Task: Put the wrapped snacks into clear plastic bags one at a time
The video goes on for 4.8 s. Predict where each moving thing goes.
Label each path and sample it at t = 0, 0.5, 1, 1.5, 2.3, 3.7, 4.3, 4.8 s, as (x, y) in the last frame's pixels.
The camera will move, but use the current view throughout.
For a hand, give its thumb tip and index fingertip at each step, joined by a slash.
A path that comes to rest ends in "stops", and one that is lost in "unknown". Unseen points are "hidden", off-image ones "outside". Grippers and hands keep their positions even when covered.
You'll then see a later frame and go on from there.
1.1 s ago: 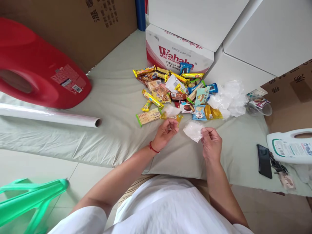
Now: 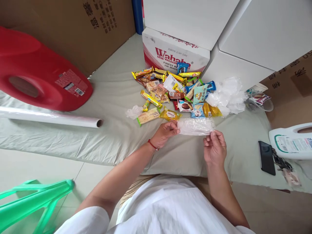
clear plastic bag: (196, 126) (193, 130) (188, 135) (200, 128) (191, 145) (193, 148) (191, 147) (197, 145)
left hand: (181, 131)/(174, 132) (184, 135)/(185, 133) (187, 135)/(182, 138) (174, 123)/(171, 126) (175, 125)/(170, 127) (188, 142)/(192, 145) (194, 135)/(196, 126) (193, 130)/(196, 123)
right hand: (212, 133)/(212, 134) (206, 124)/(204, 126) (196, 131)/(196, 131) (210, 136)/(211, 137) (216, 152)/(214, 155) (193, 168)/(189, 166) (202, 148)/(202, 147) (226, 136)/(223, 140)

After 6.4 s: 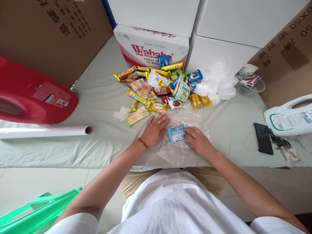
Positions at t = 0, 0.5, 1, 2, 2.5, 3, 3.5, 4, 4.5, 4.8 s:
clear plastic bag: (181, 138) (182, 138) (175, 134) (174, 130) (182, 128) (179, 127) (178, 127) (179, 128) (177, 129) (180, 128)
light blue snack packet: (176, 134) (178, 135) (178, 135) (175, 133) (175, 132) (173, 131) (169, 131) (171, 130) (173, 133) (173, 133)
dark blue cookie packet: (164, 60) (164, 60) (164, 60) (164, 60) (164, 60) (164, 60) (163, 66) (178, 109) (176, 132) (179, 137)
left hand: (164, 127)/(171, 121) (158, 143)/(168, 133) (154, 139)/(154, 143) (177, 152)/(185, 146) (169, 136)/(171, 131) (169, 136)/(171, 131) (170, 135)/(166, 124) (166, 131)/(164, 127) (166, 148)/(170, 149) (167, 148)/(168, 148)
right hand: (186, 139)/(183, 139) (188, 155)/(190, 136) (182, 126)/(181, 128) (181, 125)/(181, 127) (180, 111)/(180, 114) (172, 83)/(176, 86) (161, 61)/(167, 63) (180, 107)/(186, 108) (178, 130)/(184, 132) (181, 137)/(187, 140)

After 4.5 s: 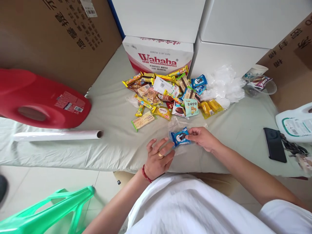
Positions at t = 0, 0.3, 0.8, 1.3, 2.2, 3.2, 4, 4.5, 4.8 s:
clear plastic bag: (181, 134) (185, 133) (184, 137) (188, 138) (185, 134) (177, 135) (168, 136) (175, 141) (175, 140)
light blue snack packet: (178, 138) (178, 138) (179, 142) (183, 144) (181, 141) (178, 138) (173, 139) (178, 140) (177, 140)
dark blue cookie packet: (181, 136) (183, 141) (180, 140) (184, 142) (183, 140) (185, 138) (180, 138) (182, 136) (181, 134)
left hand: (171, 153)/(174, 154) (172, 153)/(172, 152) (173, 156)/(180, 141) (174, 149)/(184, 144) (172, 147)/(172, 149) (163, 131)/(162, 139) (151, 128)/(154, 124) (181, 141)/(179, 137) (172, 134)/(175, 134)
right hand: (183, 135)/(189, 137) (186, 142)/(192, 145) (191, 150)/(189, 141) (197, 153)/(193, 152) (187, 133)/(185, 134) (195, 138)/(194, 139) (187, 135)/(185, 135) (187, 127)/(187, 129) (185, 126)/(185, 128)

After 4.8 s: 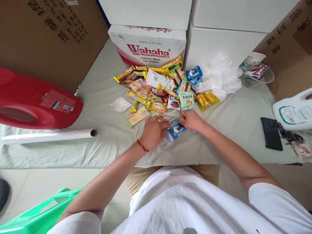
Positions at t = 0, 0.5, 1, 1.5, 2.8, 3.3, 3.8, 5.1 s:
clear plastic bag: (172, 135) (173, 134) (174, 132) (174, 132) (170, 133) (170, 133) (179, 132) (175, 132)
left hand: (168, 128)/(171, 129) (168, 126)/(170, 129) (168, 130)/(178, 129) (167, 136)/(173, 140) (159, 133)/(157, 139) (174, 146)/(182, 138) (173, 135)/(178, 131) (160, 127)/(153, 126)
right hand: (181, 120)/(182, 122) (175, 108)/(176, 105) (169, 110)/(169, 111) (187, 135)/(187, 132) (177, 128)/(179, 129) (176, 129)/(179, 130) (173, 113)/(172, 108) (177, 141)/(168, 140)

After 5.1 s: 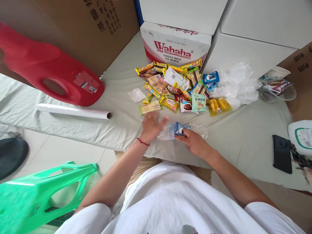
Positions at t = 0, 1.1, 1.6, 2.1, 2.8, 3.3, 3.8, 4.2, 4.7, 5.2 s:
clear plastic bag: (181, 131) (189, 128) (196, 131) (201, 130) (218, 125) (296, 87) (287, 84) (280, 75) (280, 75) (278, 66)
light blue snack packet: (176, 131) (187, 129) (188, 131) (199, 128) (218, 125) (296, 87) (287, 84) (280, 75) (280, 75) (278, 66)
clear plastic bowl with wrapped snacks: (278, 90) (278, 90) (278, 90) (278, 90) (278, 90) (278, 90) (278, 90) (271, 87) (274, 81) (269, 76)
left hand: (169, 123)/(162, 121) (184, 128)/(173, 116) (184, 129)/(174, 116) (192, 134)/(195, 125) (161, 134)/(160, 126) (149, 142)/(152, 140) stops
right hand: (182, 140)/(173, 137) (195, 135)/(191, 129) (217, 130)/(211, 129) (198, 135)/(194, 136) (214, 132)/(214, 127) (306, 80)/(290, 81) (300, 85)/(298, 84) (267, 86)/(271, 79) (258, 89)/(270, 85) (282, 71)/(275, 68)

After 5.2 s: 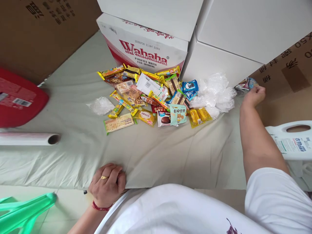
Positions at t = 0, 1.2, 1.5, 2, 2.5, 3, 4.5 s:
clear plastic bag: (252, 83) (254, 93) stops
light blue snack packet: (252, 83) (254, 93) stops
clear plastic bag: hidden (163, 154) (160, 158) (154, 155) (156, 155) (161, 163) (147, 160)
clear plastic bowl with wrapped snacks: (243, 86) (243, 93) stops
left hand: (119, 171)/(123, 170) (156, 160)/(157, 161) (160, 163)/(159, 163) (145, 159)/(142, 162) (150, 164)/(145, 151) (152, 154)/(150, 158) (132, 147)/(131, 151)
right hand: (253, 83)/(248, 80) (167, 163)/(165, 165) (164, 166)/(162, 159) (187, 150)/(183, 150) (169, 151)/(172, 151) (179, 152)/(174, 147) (177, 153)/(178, 152)

